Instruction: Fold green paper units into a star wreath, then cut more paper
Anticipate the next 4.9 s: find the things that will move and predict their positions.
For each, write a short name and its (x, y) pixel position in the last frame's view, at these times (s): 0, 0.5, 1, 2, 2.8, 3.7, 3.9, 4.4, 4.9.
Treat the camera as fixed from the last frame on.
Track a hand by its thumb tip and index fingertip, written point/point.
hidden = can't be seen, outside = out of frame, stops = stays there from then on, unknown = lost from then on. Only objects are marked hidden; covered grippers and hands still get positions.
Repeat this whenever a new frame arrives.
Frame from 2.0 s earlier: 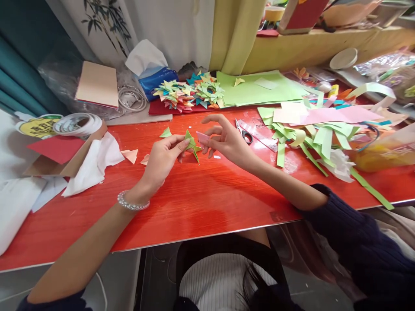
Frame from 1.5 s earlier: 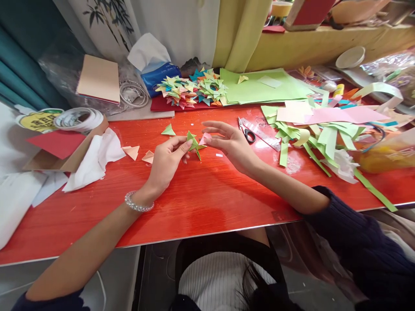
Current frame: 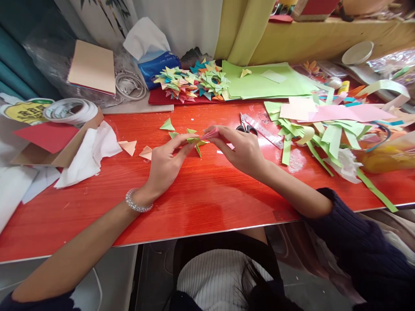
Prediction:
green folded paper unit: (193, 141) (195, 142) (195, 144) (198, 148) (197, 152) (114, 109) (124, 113) (181, 145) (191, 155)
pink folded paper unit: (211, 133) (213, 134) (211, 136) (207, 143) (207, 145) (119, 84) (127, 91) (191, 136) (204, 148)
left hand: (196, 144)/(200, 138) (195, 147)/(202, 139) (192, 148)/(201, 137) (200, 148)/(202, 143) (202, 150)/(201, 154) (121, 91)/(116, 106) (125, 96)/(124, 110) (191, 138)/(190, 134) (199, 143)/(199, 138)
right hand: (209, 139)/(202, 137) (211, 135)/(206, 140) (209, 134)/(202, 137) (207, 137)/(209, 156) (200, 147)/(211, 149) (154, 141)/(148, 133) (140, 162)/(135, 157) (194, 189)/(184, 180) (205, 149)/(209, 155)

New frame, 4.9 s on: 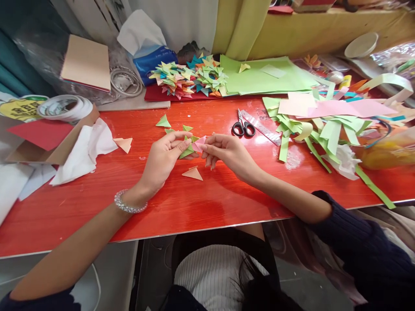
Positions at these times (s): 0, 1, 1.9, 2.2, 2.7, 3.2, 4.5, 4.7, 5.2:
green folded paper unit: (186, 151) (170, 137) (156, 133) (165, 136) (180, 149) (181, 150) (139, 130) (142, 130) (150, 132)
pink folded paper unit: (199, 144) (177, 127) (162, 119) (175, 124) (192, 140) (188, 138) (138, 113) (143, 115) (155, 117)
peach folded paper unit: (193, 174) (170, 180) (174, 177) (184, 156) (201, 148) (205, 141) (205, 152) stops
green folded paper unit: (170, 131) (170, 131) (170, 131) (170, 131) (170, 131) (170, 131) (170, 131) (168, 136) (165, 123)
left hand: (194, 139)/(194, 135) (174, 127)/(172, 125) (156, 118)/(150, 115) (180, 130)/(175, 123) (195, 145)/(193, 144) (191, 139)/(193, 141) (137, 110)/(140, 118) (143, 112)/(146, 119) (155, 116)/(154, 117)
right hand: (198, 145)/(204, 151) (175, 182)/(176, 163) (180, 175)/(166, 170) (189, 160)/(188, 151) (199, 147)/(195, 143) (207, 140)/(207, 139) (167, 132)/(167, 129) (173, 142)/(171, 132) (168, 127)/(173, 122)

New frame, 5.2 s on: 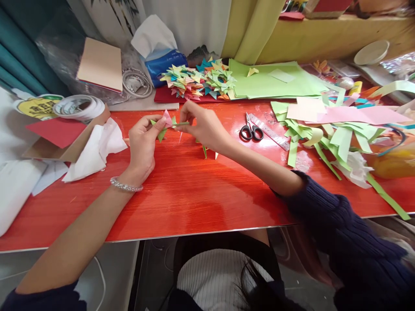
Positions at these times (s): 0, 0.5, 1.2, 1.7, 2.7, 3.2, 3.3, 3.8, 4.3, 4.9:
green folded paper unit: (161, 133) (195, 159) (201, 160) hidden hidden hidden hidden hidden hidden hidden
pink folded paper unit: (167, 119) (204, 146) (205, 145) (203, 151) (204, 153) (204, 157) stops
green folded paper unit: (180, 125) (226, 141) (233, 142) (232, 149) (231, 154) (228, 160) (228, 161) (227, 155) (229, 149) (230, 151)
left hand: (167, 118)/(165, 119) (205, 148)/(204, 144) (207, 150)/(207, 147) (206, 154)/(209, 150) (204, 158)/(211, 150) (197, 161)/(208, 151) (196, 162)/(209, 153) (200, 162)/(212, 154) (204, 158)/(210, 153) (205, 159)/(209, 153)
right hand: (178, 129)/(184, 124) (221, 142)/(231, 139) (219, 146)/(219, 151) (222, 152)/(216, 152) (227, 154)/(215, 151) (228, 159)/(213, 157) (230, 160)/(212, 159) (221, 158)/(214, 152) (224, 150)/(216, 154) (224, 152)/(215, 154)

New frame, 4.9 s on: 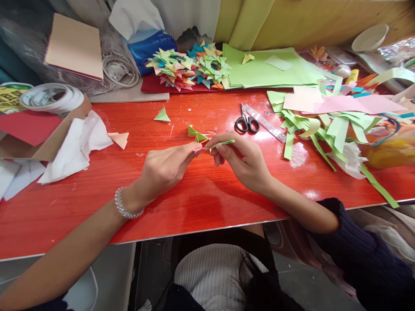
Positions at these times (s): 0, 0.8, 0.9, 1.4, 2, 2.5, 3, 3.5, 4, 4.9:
green folded paper unit: hidden hidden hidden hidden hidden hidden (198, 160) (197, 168) (196, 172) (190, 167)
green folded paper unit: (222, 143) (221, 141) (221, 141) (223, 143) (221, 142) (221, 143) (214, 136) (212, 147) (213, 149) (207, 146)
left hand: (197, 154)/(201, 148) (190, 154)/(207, 149) (190, 153)/(207, 149) (196, 153)/(203, 147) (196, 155)/(209, 150) (197, 154)/(205, 150) (204, 150)/(202, 150) (207, 156)/(203, 161) (210, 156)/(204, 167) (205, 150)/(198, 156)
right hand: (217, 146)/(207, 149) (217, 141)/(210, 147) (218, 142)/(210, 147) (219, 147)/(209, 149) (220, 141)/(213, 151) (217, 146)/(211, 152) (213, 140)/(213, 155) (207, 144)/(215, 162) (203, 151)/(215, 169) (212, 144)/(211, 144)

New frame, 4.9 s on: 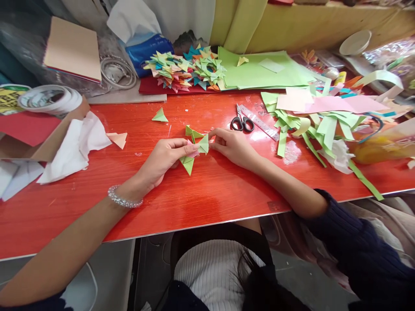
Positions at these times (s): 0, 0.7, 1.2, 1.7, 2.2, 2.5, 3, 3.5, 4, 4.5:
green folded paper unit: (188, 165) (183, 159) (176, 153) (182, 156) (186, 161) (188, 162) (194, 155) hidden hidden hidden
pink folded paper unit: (193, 149) (186, 141) (179, 139) (184, 142) hidden hidden hidden hidden hidden hidden
peach folded paper unit: (211, 141) (211, 133) (203, 136) (210, 129) (212, 135) (213, 136) (215, 145) (216, 144) (216, 144) (218, 140)
green folded paper unit: (204, 144) (195, 136) (187, 128) (192, 132) (194, 134) (193, 137) (193, 141) stops
left hand: (201, 148)/(195, 154) (194, 139)/(188, 139) (186, 131)/(179, 134) (191, 137)/(187, 134) (197, 142)/(191, 134) (199, 147)/(196, 141) (198, 147)/(198, 145) (199, 147)/(200, 144) stops
right hand: (208, 143)/(208, 143) (212, 134)/(218, 134) (206, 138)/(206, 131) (216, 126)/(214, 129) (208, 136)/(209, 138) (207, 140)/(210, 138) (214, 144)/(209, 147) (215, 143)/(208, 146) (215, 144)/(207, 147) (214, 142)/(209, 142)

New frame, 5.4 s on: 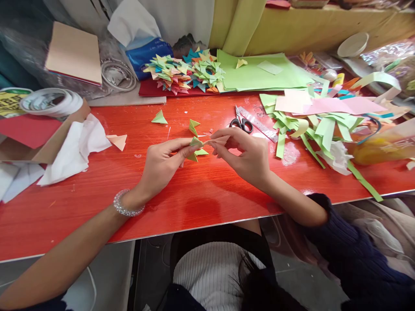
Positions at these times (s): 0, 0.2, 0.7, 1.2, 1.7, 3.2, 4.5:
peach folded paper unit: (219, 141) (219, 140) (220, 141) (218, 147) (216, 150) (217, 149) (216, 155)
right hand: (215, 144)/(211, 143) (213, 145)/(212, 140) (210, 146)/(214, 143) (217, 146)/(210, 150) (216, 151)/(210, 154) (216, 152)/(214, 152) (216, 153)/(212, 158)

